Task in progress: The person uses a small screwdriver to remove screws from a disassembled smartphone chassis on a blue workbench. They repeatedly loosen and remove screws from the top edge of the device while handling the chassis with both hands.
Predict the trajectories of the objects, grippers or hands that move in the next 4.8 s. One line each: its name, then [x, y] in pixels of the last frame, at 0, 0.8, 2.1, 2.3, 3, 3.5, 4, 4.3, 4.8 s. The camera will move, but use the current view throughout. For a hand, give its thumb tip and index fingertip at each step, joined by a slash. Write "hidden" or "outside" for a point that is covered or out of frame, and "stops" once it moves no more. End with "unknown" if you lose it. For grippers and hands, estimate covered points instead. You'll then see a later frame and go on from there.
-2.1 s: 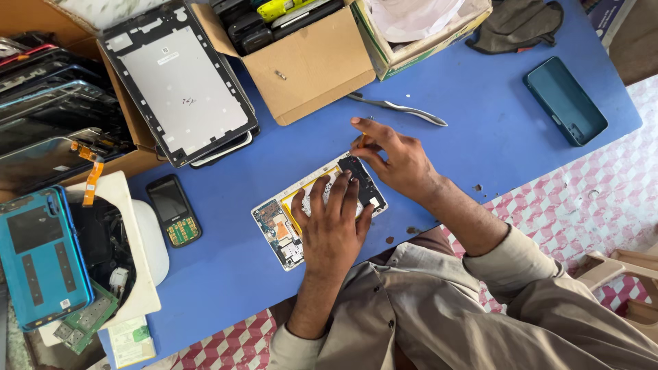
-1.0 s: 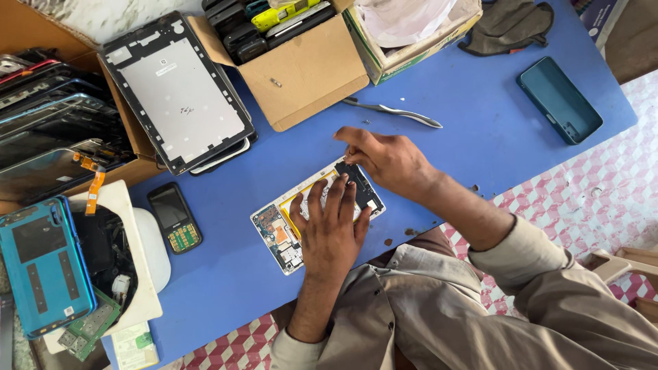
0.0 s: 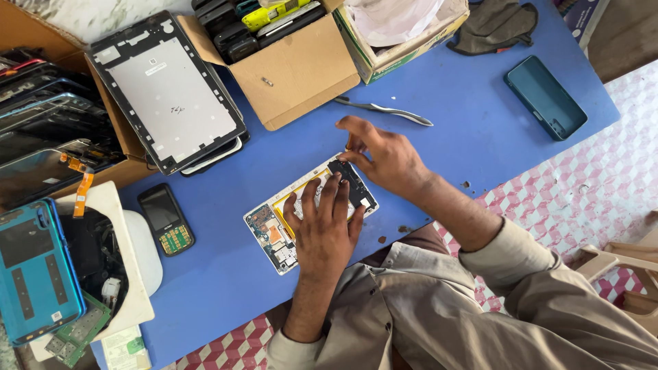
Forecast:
small orange screwdriver: [347, 145] [349, 153] [461, 152] [457, 154] [447, 153] [447, 156] [382, 173] [375, 174] [374, 177]
left hand: [362, 208]/[342, 182] [363, 212]/[342, 184] [366, 213]/[346, 189] [368, 213]/[348, 189] [365, 212]/[347, 190] [366, 213]/[347, 189] [351, 211]/[337, 196] [344, 209]/[335, 201] [345, 209]/[336, 207]
right hand: [343, 157]/[345, 124] [343, 160]/[354, 140] [442, 159]/[477, 124] [439, 161]/[469, 129] [433, 162]/[457, 129] [430, 165]/[459, 129] [368, 184]/[388, 144] [364, 186]/[380, 147] [363, 190]/[378, 149]

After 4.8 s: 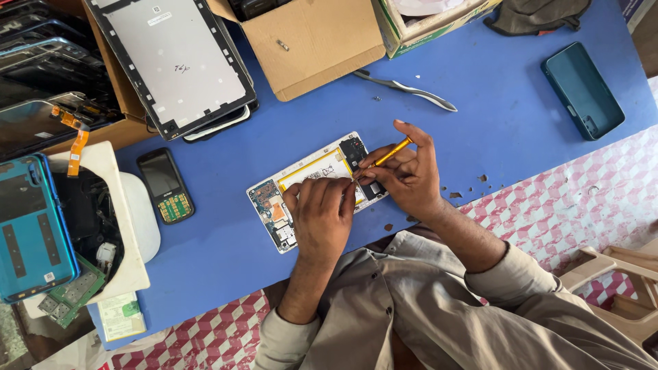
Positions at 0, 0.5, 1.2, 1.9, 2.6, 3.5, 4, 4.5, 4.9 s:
small orange screwdriver: [389, 155] [394, 154] [393, 162] [395, 163] [396, 144] [386, 146] [367, 147] stops
left hand: [355, 186]/[346, 183] [354, 187]/[347, 185] [352, 194]/[344, 194] [364, 194]/[344, 174] [378, 190]/[357, 163] [372, 185]/[351, 158] [370, 180]/[346, 148] [326, 180]/[312, 151] [331, 179]/[314, 154]
right hand: [375, 167]/[398, 124] [379, 165]/[402, 124] [380, 174]/[399, 136] [378, 176]/[401, 136] [380, 150]/[409, 114] [373, 153]/[392, 122] [363, 160]/[367, 133] [359, 157]/[358, 128] [359, 157]/[362, 128]

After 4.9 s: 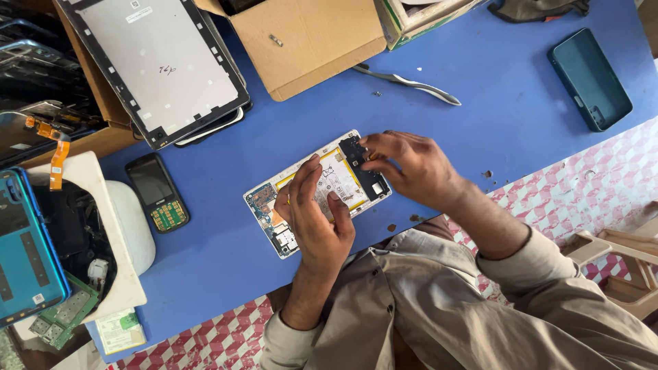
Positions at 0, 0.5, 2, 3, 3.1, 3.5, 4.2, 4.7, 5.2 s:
small orange screwdriver: [367, 154] [361, 160] [363, 162] [355, 165] [356, 169] [350, 164] [475, 138] stops
left hand: [333, 191]/[315, 167] [339, 192]/[320, 165] [341, 192]/[335, 176] [343, 193]/[340, 181] [343, 193]/[340, 181] [344, 192]/[339, 181] [349, 192]/[344, 183] [353, 192]/[347, 182] [355, 192]/[347, 182]
right hand: [362, 167]/[366, 138] [357, 174]/[358, 139] [356, 171]/[363, 143] [356, 172]/[353, 148] [361, 175]/[356, 153] [372, 172]/[356, 156] [454, 145]/[503, 106] [465, 145]/[507, 108] [464, 144]/[503, 110]

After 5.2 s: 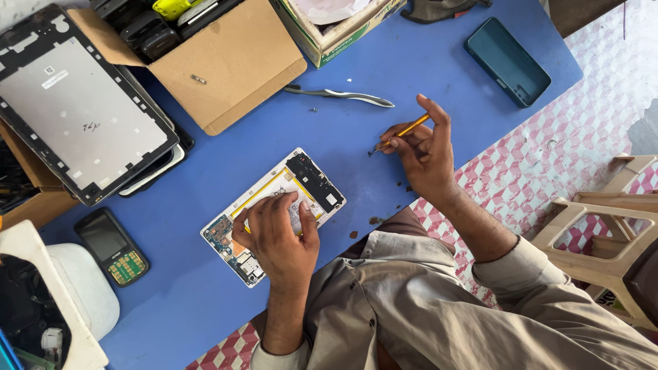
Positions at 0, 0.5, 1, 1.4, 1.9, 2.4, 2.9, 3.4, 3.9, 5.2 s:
small orange screwdriver: [406, 131] [392, 142] [323, 189] [317, 192] [315, 194] [298, 197] [300, 198] [313, 182] [299, 197] [291, 193]
left hand: [304, 203]/[294, 195] [289, 211]/[290, 193] [285, 216]/[288, 201] [287, 217]/[286, 201] [287, 217]/[286, 202] [285, 215]/[283, 200] [275, 216]/[240, 201] [278, 214]/[253, 199] [279, 214]/[256, 200] [282, 213]/[259, 198]
right hand: [397, 137]/[420, 99] [378, 150]/[408, 110] [322, 188]/[322, 172] [318, 191]/[315, 178] [314, 196]/[311, 182] [303, 206]/[289, 186] [294, 201]/[291, 184] [305, 197]/[306, 164] [312, 196]/[293, 188] [312, 197]/[287, 186]

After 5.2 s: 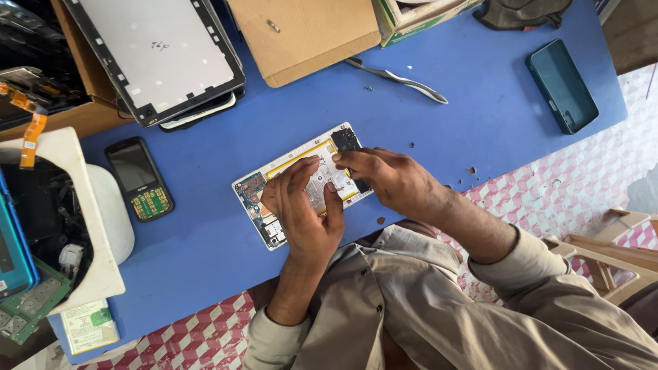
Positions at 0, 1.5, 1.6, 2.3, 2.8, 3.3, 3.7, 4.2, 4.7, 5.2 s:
small orange screwdriver: [344, 165] [457, 125] [457, 126] [435, 138] [390, 147] [390, 146] [392, 147] [391, 150] [392, 158] [410, 156]
left hand: [330, 182]/[314, 161] [339, 181]/[332, 166] [339, 182]/[332, 166] [345, 183]/[340, 175] [354, 184]/[338, 175] [349, 182]/[340, 180] [348, 182]/[339, 182] [346, 183]/[340, 182] [345, 183]/[340, 184] [354, 186]/[330, 157]
right hand: [360, 175]/[347, 156] [440, 133]/[475, 93] [440, 135]/[473, 96] [416, 147]/[454, 103] [376, 159]/[404, 112] [377, 157]/[404, 112] [375, 160]/[404, 114] [373, 158]/[405, 113] [370, 164]/[406, 122] [385, 163]/[428, 127]

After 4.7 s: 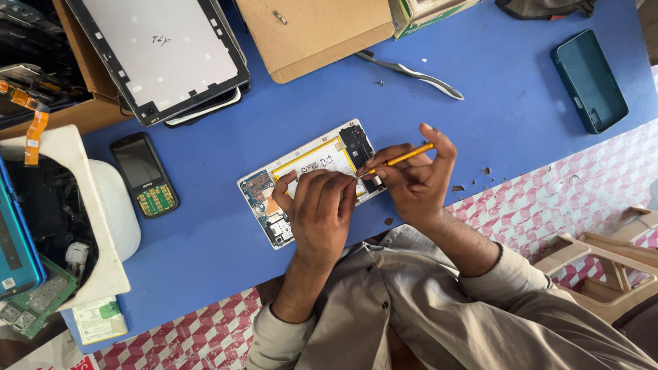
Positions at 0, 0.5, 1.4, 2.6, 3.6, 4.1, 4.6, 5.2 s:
small orange screwdriver: [404, 157] [423, 156] [414, 142] [385, 148] [378, 154] [370, 155] [378, 149] [374, 148]
left hand: [354, 180]/[348, 182] [362, 184]/[339, 153] [372, 188]/[359, 166] [372, 187]/[353, 159] [371, 189]/[352, 157] [371, 187]/[350, 155] [373, 187]/[345, 154] [374, 187]/[345, 149]
right hand: [380, 163]/[421, 121] [396, 162]/[444, 127] [393, 150]/[438, 109] [366, 162]/[385, 131] [385, 160]/[385, 141] [365, 160]/[371, 138] [377, 160]/[382, 129] [368, 162]/[377, 134]

